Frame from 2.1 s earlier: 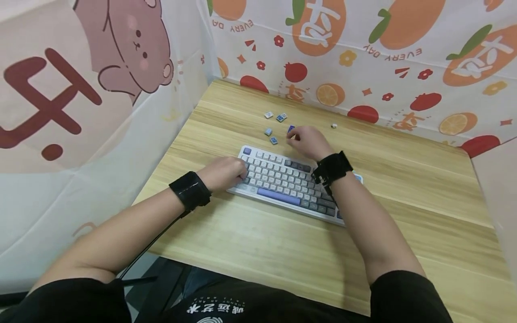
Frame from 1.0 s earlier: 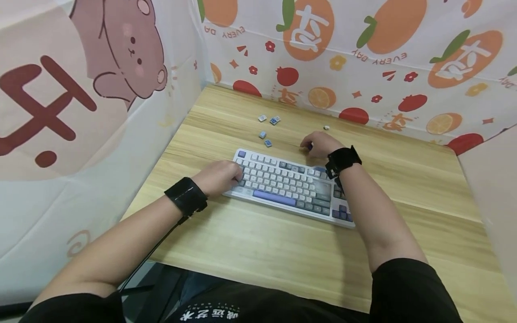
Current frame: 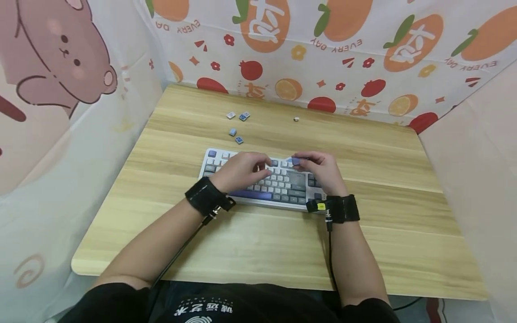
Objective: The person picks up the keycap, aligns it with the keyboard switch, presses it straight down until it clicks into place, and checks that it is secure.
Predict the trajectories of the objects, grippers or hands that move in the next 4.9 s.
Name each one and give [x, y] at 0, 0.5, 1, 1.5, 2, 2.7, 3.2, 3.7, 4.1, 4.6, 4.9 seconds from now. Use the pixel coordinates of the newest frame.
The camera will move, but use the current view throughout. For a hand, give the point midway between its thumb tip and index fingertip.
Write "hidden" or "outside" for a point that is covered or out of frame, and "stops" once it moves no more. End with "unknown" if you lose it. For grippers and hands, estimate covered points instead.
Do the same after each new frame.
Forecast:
wide purple keycap: [296, 161] [302, 156] [302, 156] [305, 158] [300, 161] [300, 162] [301, 171] [298, 172] stops
left hand: [258, 171] [288, 157] [287, 156] [289, 161] [290, 157] [287, 158] [282, 157] [281, 162] stops
right hand: [284, 157] [292, 152] [293, 155] [295, 154] [292, 155] [286, 163] [289, 171] stops

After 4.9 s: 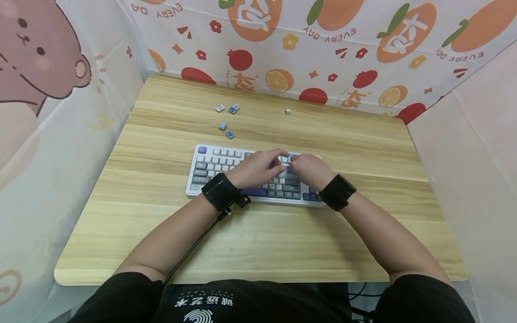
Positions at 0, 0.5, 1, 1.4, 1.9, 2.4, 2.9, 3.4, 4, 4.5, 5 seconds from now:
white keycap: [220, 108] [220, 108] [220, 108] [220, 108] [221, 108] [225, 114] [231, 120] [236, 135] [272, 161] [276, 164] [282, 164]
left hand: [275, 162] [272, 166] [251, 157] [212, 117] [208, 105] [199, 111] [216, 116] [221, 134] [254, 157] [259, 163] [267, 162]
right hand: [281, 169] [279, 172] [278, 174] [278, 173] [279, 172] [280, 171] [276, 172] [272, 174] [264, 163] [266, 166] [273, 162]

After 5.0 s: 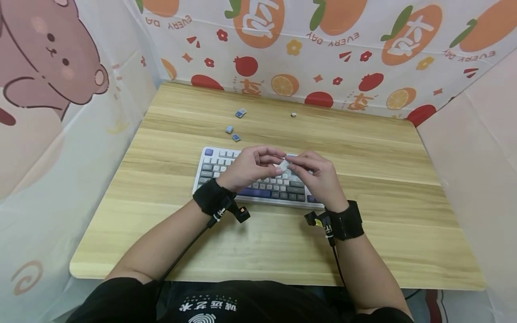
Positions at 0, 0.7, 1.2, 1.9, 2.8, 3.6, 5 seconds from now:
white keycap: [284, 165] [288, 165] [287, 165] [289, 170] [296, 176] stops
right hand: [275, 163] [279, 165] [276, 168] [277, 172] [284, 178] stops

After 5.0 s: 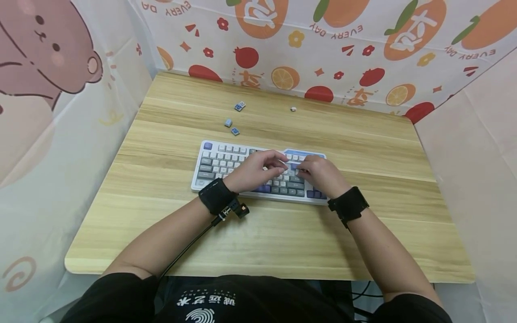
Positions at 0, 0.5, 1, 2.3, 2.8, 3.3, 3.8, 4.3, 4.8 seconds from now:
light blue keycap: [228, 123] [228, 123] [228, 123] [228, 123] [229, 123] [226, 126] [244, 128] [265, 146] [273, 161]
left hand: [273, 166] [272, 166] [272, 166] [212, 119] [213, 125] [212, 126] [233, 126] [255, 146] [263, 158]
right hand: [284, 173] [284, 175] [284, 176] [285, 176] [285, 176] [285, 177] [285, 176] [281, 173] [264, 165]

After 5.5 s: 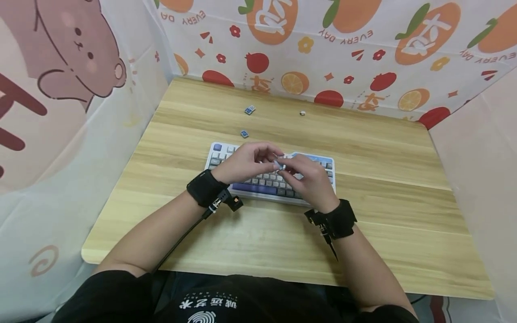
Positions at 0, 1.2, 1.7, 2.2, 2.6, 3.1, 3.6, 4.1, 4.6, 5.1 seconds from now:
light blue keycap: [278, 165] [216, 182] stops
light blue keycap: [244, 134] [244, 134] [244, 134] [244, 134] [244, 134] [244, 134] [244, 134] [244, 134] [253, 136] [262, 138]
left hand: [267, 161] [196, 171] [199, 184] [199, 186] [199, 186] [206, 182] [223, 146] [233, 132] [233, 134] [251, 135]
right hand: [265, 168] [200, 185] [204, 186] [208, 188] [206, 193] [230, 193] [275, 185] stops

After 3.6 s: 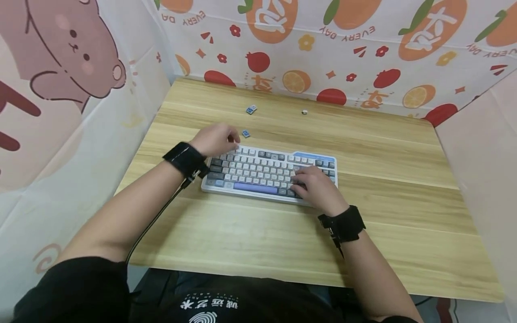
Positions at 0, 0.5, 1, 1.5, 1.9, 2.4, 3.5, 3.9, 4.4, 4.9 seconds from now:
light blue keycap: [246, 134] [246, 134] [254, 135] [264, 137] [271, 152] [267, 162] [261, 174] [261, 175] [246, 175] [228, 181]
left hand: [224, 146] [235, 131] [235, 133] [253, 134] [258, 147] [252, 160] [247, 171] [247, 173] [213, 160] [204, 171]
right hand: [278, 184] [277, 185] [278, 185] [277, 186] [277, 188] [271, 179] [247, 176] [247, 177] [229, 177] [212, 186]

